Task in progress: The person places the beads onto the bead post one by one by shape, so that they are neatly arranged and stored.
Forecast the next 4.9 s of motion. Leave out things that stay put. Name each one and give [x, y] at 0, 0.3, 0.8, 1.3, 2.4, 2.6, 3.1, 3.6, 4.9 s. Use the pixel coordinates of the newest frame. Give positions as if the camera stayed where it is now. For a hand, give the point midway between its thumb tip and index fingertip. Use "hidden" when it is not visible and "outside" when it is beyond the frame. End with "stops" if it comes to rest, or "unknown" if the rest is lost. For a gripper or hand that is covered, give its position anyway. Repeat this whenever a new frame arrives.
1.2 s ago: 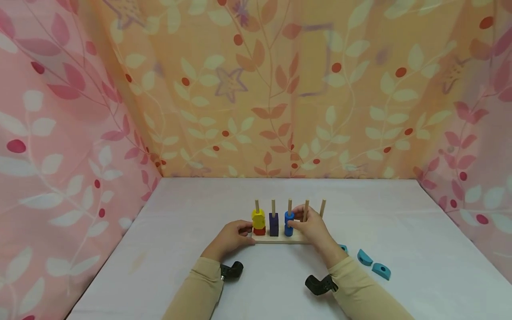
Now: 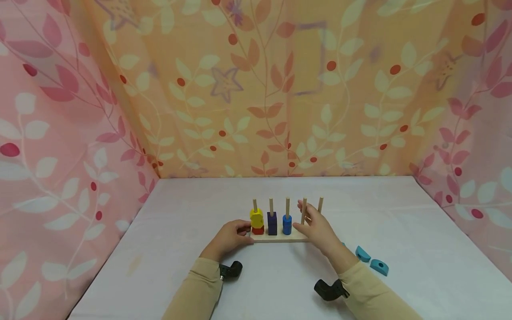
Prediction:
teal semicircle bead: [379, 267] [379, 267] [379, 267] [379, 267] [378, 265] [379, 265] [380, 259] [380, 258] [372, 248]
right hand: [295, 214] [305, 214] [339, 227] [366, 247] [379, 266] [380, 264] [381, 259] [381, 259] [375, 251]

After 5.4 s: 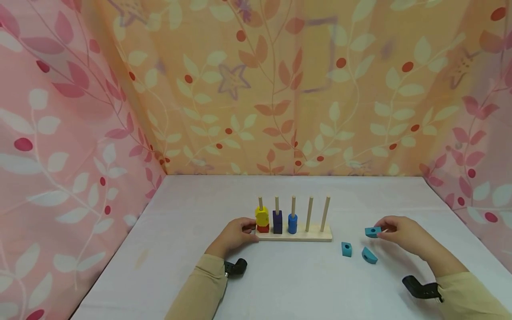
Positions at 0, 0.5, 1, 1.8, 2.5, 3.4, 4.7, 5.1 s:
teal semicircle bead: [373, 232] [345, 190] [316, 190] [311, 198] [308, 217] [307, 228] stops
right hand: [375, 234] [348, 191] [319, 190] [314, 198] [311, 217] [311, 229] [350, 234] [367, 246]

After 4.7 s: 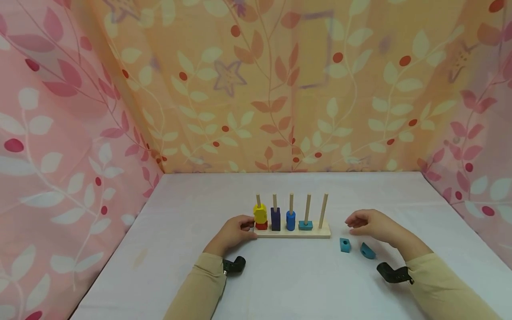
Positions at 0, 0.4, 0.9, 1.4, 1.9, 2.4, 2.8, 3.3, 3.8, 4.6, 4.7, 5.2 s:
teal semicircle bead: [367, 252] [367, 252] [367, 251] [364, 253] [364, 231] [344, 187] [318, 184] [309, 193] [307, 205] [306, 221] stops
right hand: [348, 230] [365, 242] [366, 251] [364, 257] [362, 235] [343, 189] [318, 186] [309, 194] [311, 205] [310, 223] [311, 223] [335, 230]

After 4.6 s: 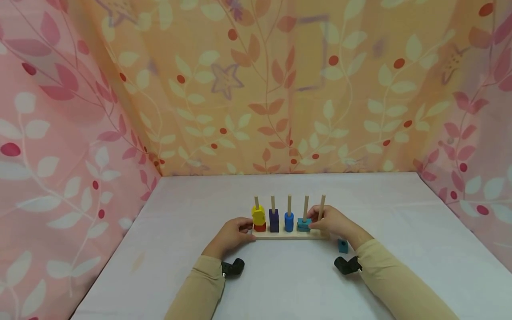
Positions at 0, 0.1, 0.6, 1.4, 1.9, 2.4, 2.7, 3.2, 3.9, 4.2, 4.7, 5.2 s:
teal semicircle bead: [342, 246] [342, 246] [342, 246] [344, 248] [346, 244] [346, 222] [344, 199] [324, 181] [309, 192] [307, 194] [307, 201] hidden
right hand: [308, 224] [309, 224] [333, 231] [338, 245] [344, 244] [343, 220] [341, 198] [325, 182] [311, 192] [309, 195] [309, 202] unknown

